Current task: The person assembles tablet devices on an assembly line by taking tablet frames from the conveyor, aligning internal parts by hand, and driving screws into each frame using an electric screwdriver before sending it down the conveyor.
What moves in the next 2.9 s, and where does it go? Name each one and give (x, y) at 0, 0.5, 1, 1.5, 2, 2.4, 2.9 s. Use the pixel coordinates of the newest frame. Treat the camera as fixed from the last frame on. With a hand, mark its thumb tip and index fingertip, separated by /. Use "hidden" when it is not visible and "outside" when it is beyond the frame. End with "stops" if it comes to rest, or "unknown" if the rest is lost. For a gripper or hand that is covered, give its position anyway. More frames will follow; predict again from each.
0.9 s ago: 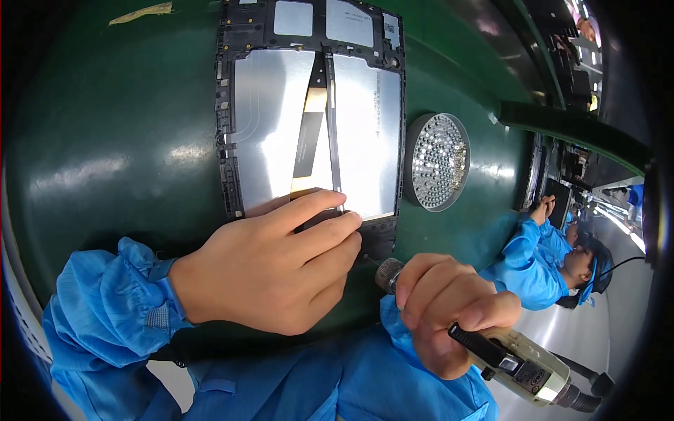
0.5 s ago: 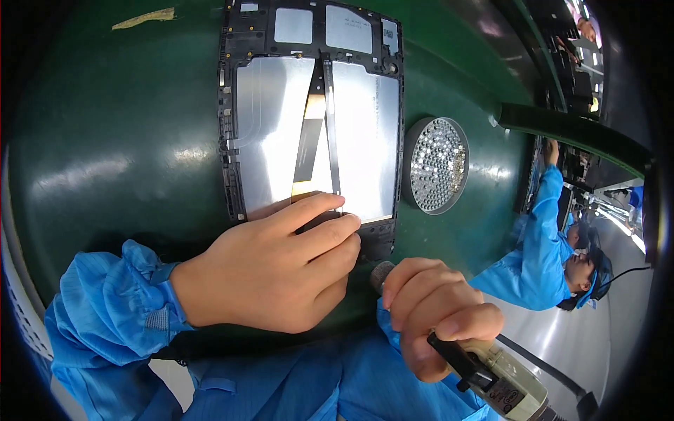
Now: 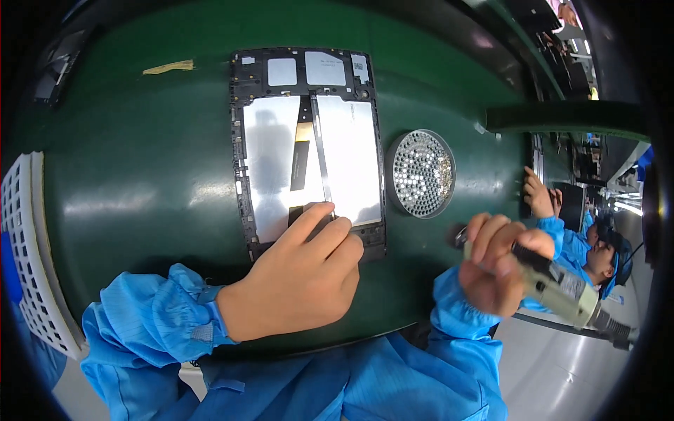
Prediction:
beige electric screwdriver: (540, 278) (533, 242) (530, 247) (532, 244) (529, 241) stops
left hand: (338, 274)/(341, 261) (345, 267)/(345, 244) (340, 272)/(353, 251) (330, 270)/(340, 258) stops
right hand: (501, 266)/(528, 232) (506, 228)/(519, 204) (500, 230)/(510, 210) (495, 227)/(512, 206) stops

